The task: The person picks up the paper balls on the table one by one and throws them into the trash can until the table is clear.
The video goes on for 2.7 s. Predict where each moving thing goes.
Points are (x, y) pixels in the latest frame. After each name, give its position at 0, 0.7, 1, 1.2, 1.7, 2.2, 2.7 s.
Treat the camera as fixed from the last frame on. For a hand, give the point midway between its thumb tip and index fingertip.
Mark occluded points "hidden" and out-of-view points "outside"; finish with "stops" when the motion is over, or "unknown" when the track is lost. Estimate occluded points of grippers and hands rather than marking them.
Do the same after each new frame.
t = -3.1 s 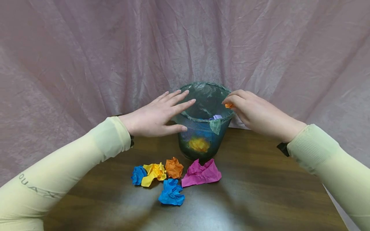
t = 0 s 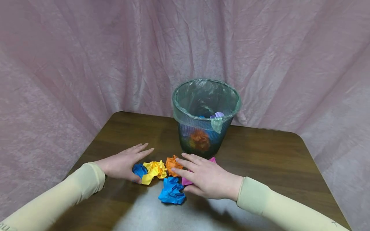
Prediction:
small blue crumpled paper ball: (139, 171) (139, 174) (141, 174) (142, 174) (137, 172) (133, 170) (135, 159)
left hand: (148, 164) (144, 169) (148, 170) (148, 170) (142, 173) (136, 171) (138, 159)
right hand: (177, 180) (174, 191) (171, 194) (171, 195) unknown

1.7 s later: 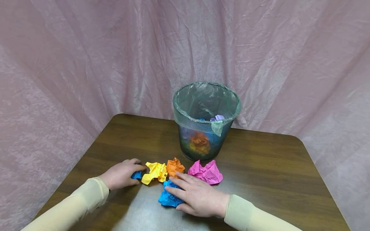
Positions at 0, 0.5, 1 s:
small blue crumpled paper ball: (137, 175) (133, 172) (135, 161)
left hand: (142, 175) (136, 173) (138, 161)

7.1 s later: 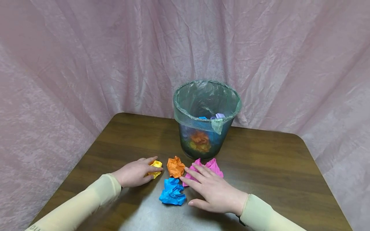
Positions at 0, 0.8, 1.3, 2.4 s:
yellow crumpled paper ball: (156, 169) (154, 169) (154, 169) (148, 140)
left hand: (157, 173) (156, 171) (154, 171) (147, 143)
right hand: (183, 191) (174, 192) (172, 192) (173, 176)

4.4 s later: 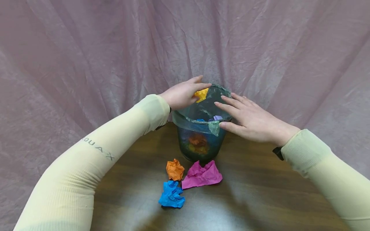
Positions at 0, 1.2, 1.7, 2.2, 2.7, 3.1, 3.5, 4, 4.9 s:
yellow crumpled paper ball: (201, 95) (198, 116) stops
left hand: (203, 93) (191, 93) (170, 97) (161, 117) (170, 149) (176, 164) (180, 173) (179, 173) (172, 173)
right hand: (216, 114) (209, 125) (195, 145) (190, 168) (190, 181) (190, 188) (191, 192) stops

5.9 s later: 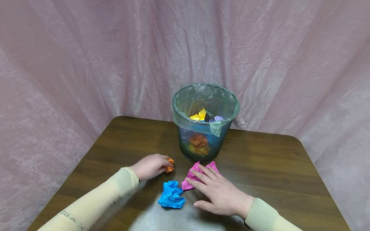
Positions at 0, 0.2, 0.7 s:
orange crumpled paper ball: (169, 166) (166, 160) (160, 137)
left hand: (169, 169) (165, 163) (158, 143)
right hand: (190, 192) (189, 189) (189, 179)

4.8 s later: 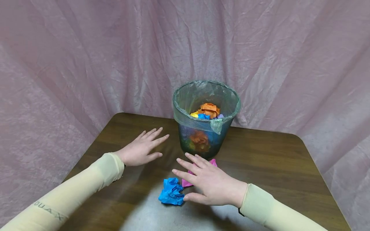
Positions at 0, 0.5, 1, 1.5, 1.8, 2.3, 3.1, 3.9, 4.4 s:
large blue crumpled paper ball: (172, 192) (172, 192) (167, 192) (167, 205) (167, 207) (167, 203) (203, 183) (252, 159) (259, 119)
right hand: (177, 184) (167, 197) (162, 199) (165, 204) (167, 205) (167, 200) (200, 181) (247, 158) (253, 119)

